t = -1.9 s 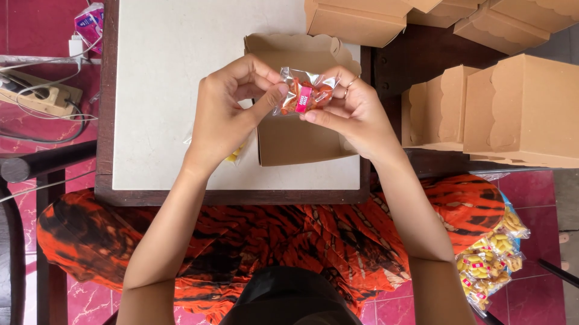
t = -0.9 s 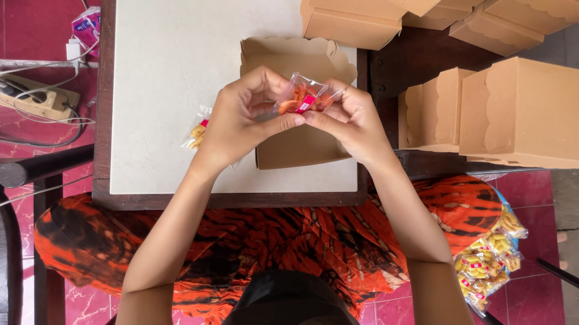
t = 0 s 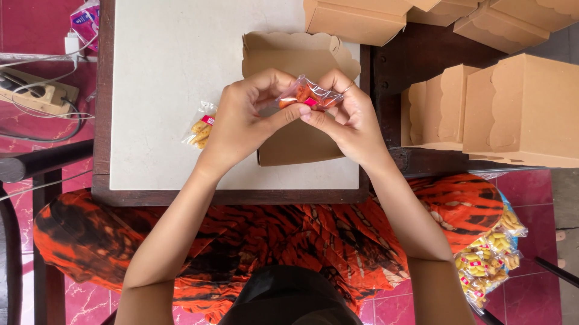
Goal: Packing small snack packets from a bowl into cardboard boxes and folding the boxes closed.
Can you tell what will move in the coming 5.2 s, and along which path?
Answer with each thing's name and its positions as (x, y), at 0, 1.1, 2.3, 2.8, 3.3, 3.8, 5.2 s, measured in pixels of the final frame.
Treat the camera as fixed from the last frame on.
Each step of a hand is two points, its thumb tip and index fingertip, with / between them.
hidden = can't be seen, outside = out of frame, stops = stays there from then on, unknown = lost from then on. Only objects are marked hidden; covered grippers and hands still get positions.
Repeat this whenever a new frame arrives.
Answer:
clear packet of red-orange snacks: (308, 96) (297, 95) (309, 98) (300, 112) (296, 110) (289, 113) (270, 128)
left hand: (307, 110)/(301, 94) (301, 102)/(302, 90) (310, 112)/(300, 104) (296, 111)/(299, 97) (294, 106)/(290, 97) (282, 104)/(271, 92) (253, 125)/(236, 148)
right hand: (302, 112)/(322, 104) (306, 107)/(312, 97) (320, 99)/(327, 93) (318, 95)/(322, 94) (317, 97)/(319, 87) (285, 134)/(284, 85) (274, 151)/(264, 116)

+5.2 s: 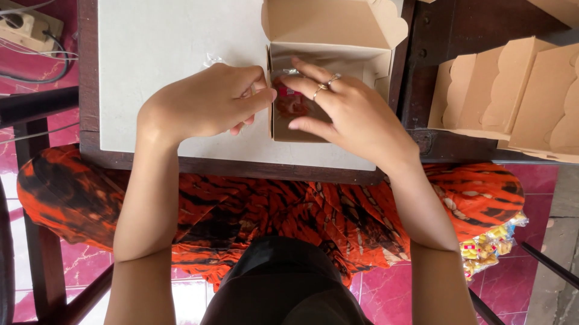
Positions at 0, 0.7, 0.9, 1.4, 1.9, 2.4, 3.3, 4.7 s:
clear packet of red-orange snacks: (289, 96) (288, 94) (286, 95) (279, 97) (280, 98) (280, 103) (311, 120) (311, 120)
clear packet of round yellow snacks: (241, 122) (241, 122) (241, 122) (237, 106) (238, 109) (233, 86) (311, 89) (347, 84)
left hand: (271, 91)/(249, 117) (270, 89)/(241, 119) (246, 77)/(231, 89) (236, 99)/(235, 75) (242, 104)/(246, 87) (255, 77)/(241, 52) (310, 83)/(307, 59) (328, 75)/(336, 34)
right hand: (291, 123)/(284, 81) (310, 114)/(300, 103) (312, 110)/(299, 99) (311, 105)/(299, 95) (310, 106)/(298, 98) (310, 102)/(296, 90) (319, 103)/(334, 88) (340, 86)/(338, 69)

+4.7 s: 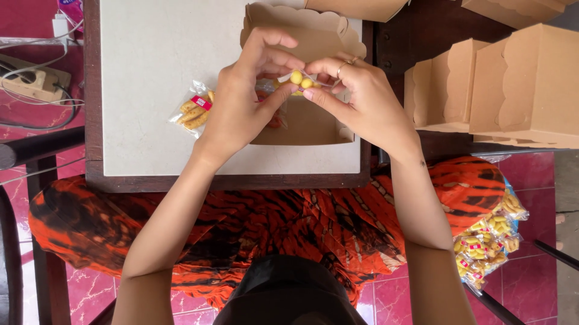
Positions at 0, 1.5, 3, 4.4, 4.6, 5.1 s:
clear packet of round yellow snacks: (299, 83) (308, 80) (305, 81) (295, 100) stops
clear packet of golden stick snacks: (196, 110) (196, 110) (196, 110) (196, 110) (200, 103) (196, 89)
left hand: (294, 84)/(292, 48) (312, 113)/(292, 81) (307, 95)/(295, 53) (219, 88)/(209, 60) (212, 108)/(200, 70) (206, 97)/(195, 51)
right hand: (307, 93)/(304, 79) (315, 95)/(312, 86) (314, 84)/(320, 56) (302, 127)/(288, 82) (301, 127)/(288, 87) (293, 110)/(286, 88)

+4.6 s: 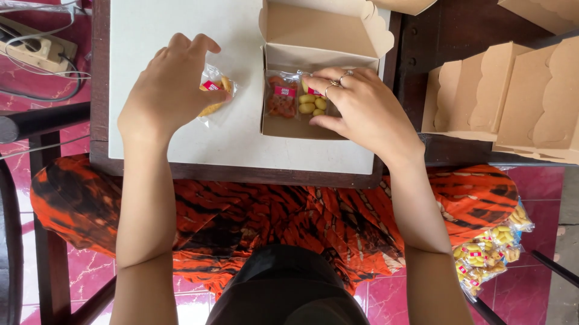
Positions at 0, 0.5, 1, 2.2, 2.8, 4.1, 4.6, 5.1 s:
clear packet of round yellow snacks: (313, 96) (313, 99) (318, 118) stops
clear packet of golden stick snacks: (215, 93) (213, 78) (284, 118) (325, 97) (328, 99) (333, 98) (338, 103) (342, 102)
left hand: (225, 97)/(214, 55) (220, 85)/(211, 34) (299, 117)/(285, 64) (328, 105)/(318, 68) (322, 104)/(318, 57) (312, 72)/(301, 75) (311, 74)/(308, 78) (324, 85)/(310, 76)
right hand: (315, 123)/(307, 80) (310, 106)/(305, 82) (325, 98)/(325, 65) (343, 79)/(346, 72) (349, 74)/(347, 65) (352, 75)/(351, 71) (350, 75)/(348, 78) (354, 69)/(351, 71)

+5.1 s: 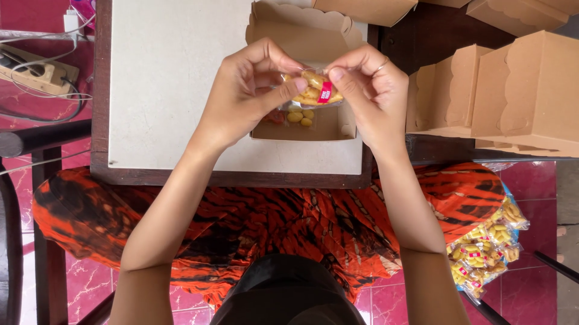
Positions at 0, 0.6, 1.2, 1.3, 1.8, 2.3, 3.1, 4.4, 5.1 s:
clear packet of golden stick snacks: (315, 89) (309, 92) (301, 78) (299, 75) (317, 84) (331, 95) (325, 104) (326, 111) (326, 111)
left hand: (306, 84)/(293, 77) (305, 77)/(296, 82) (293, 60)/(284, 64) (289, 57)/(277, 60) (316, 95)/(294, 70) (292, 87)/(305, 70) (301, 120)/(293, 106) (233, 52)/(238, 56) (251, 61)/(254, 54)
right hand: (332, 69)/(331, 72) (315, 85)/(318, 80) (317, 83)/(323, 60) (318, 83)/(325, 62) (328, 74)/(348, 55) (342, 78)/(344, 79) (328, 110)/(328, 77) (374, 55)/(374, 61) (363, 53)/(361, 34)

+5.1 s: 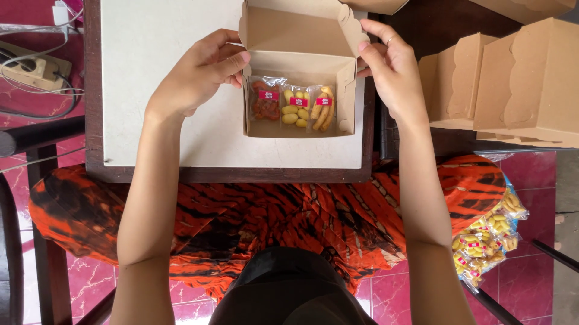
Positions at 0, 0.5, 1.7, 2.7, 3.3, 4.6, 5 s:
brown cardboard box with scalloped lid: (299, 90) (299, 90) (308, 79) (305, 91) (297, 75) (299, 69) (303, 69)
left hand: (246, 54)/(249, 47) (248, 56)/(259, 44) (254, 60)/(252, 25) (235, 135)/(251, 67) (262, 117)/(264, 50) (319, 87)/(290, 26) (306, 115)/(308, 33)
right hand: (362, 45)/(359, 24) (351, 56)/(360, 19) (355, 48)/(361, 43) (373, 113)/(354, 77) (358, 80)/(341, 63) (363, 123)/(360, 60) (347, 107)/(359, 46)

